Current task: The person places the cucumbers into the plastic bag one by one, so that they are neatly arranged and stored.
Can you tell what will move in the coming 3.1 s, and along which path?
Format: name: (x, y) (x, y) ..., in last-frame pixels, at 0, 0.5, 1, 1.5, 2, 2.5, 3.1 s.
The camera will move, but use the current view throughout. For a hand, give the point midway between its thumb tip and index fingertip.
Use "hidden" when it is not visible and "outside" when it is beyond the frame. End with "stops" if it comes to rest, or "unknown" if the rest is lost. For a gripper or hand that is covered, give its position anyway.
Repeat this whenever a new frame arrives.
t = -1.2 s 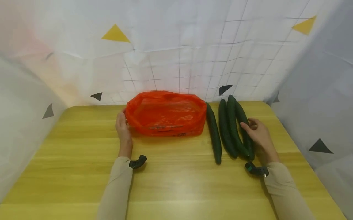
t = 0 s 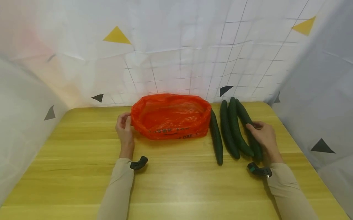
straight dark green cucumber: (249, 128) (252, 126) (253, 124) (257, 116) (257, 107) (255, 96) (254, 80)
right hand: (254, 123) (257, 122) (260, 120) (265, 112) (265, 106) (259, 99) (255, 88)

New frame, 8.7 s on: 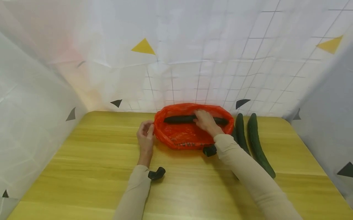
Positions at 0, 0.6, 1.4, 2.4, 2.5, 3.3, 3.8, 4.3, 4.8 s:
right hand: (197, 118) (198, 115) (209, 115) (235, 116) (237, 116) (252, 123) (267, 124) (269, 127) (262, 133)

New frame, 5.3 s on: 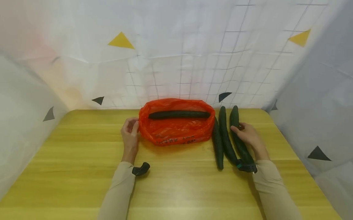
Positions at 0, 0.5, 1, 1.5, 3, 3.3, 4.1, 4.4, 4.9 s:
curved dark green cucumber: (238, 138) (238, 138) (239, 139) (241, 136) (249, 108) (254, 103) (265, 91) (262, 90) (255, 90)
right hand: (239, 124) (240, 125) (241, 126) (243, 124) (254, 106) (257, 103) (263, 96) (261, 95) (252, 96)

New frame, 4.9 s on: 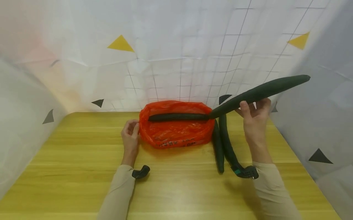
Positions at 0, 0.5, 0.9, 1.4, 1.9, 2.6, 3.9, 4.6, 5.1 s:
curved dark green cucumber: (255, 94) (238, 97) (233, 99) (225, 102) (216, 105) (200, 107) (184, 118) (179, 122) (177, 125)
right hand: (252, 98) (236, 102) (231, 104) (224, 106) (217, 108) (203, 109) (184, 117) (178, 122) (177, 124)

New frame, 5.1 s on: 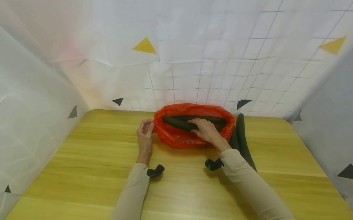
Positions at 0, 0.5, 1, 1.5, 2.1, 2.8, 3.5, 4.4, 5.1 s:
right hand: (193, 126) (192, 129) (192, 129) (191, 126) (192, 127) (198, 125) (201, 127) (219, 130) (237, 124)

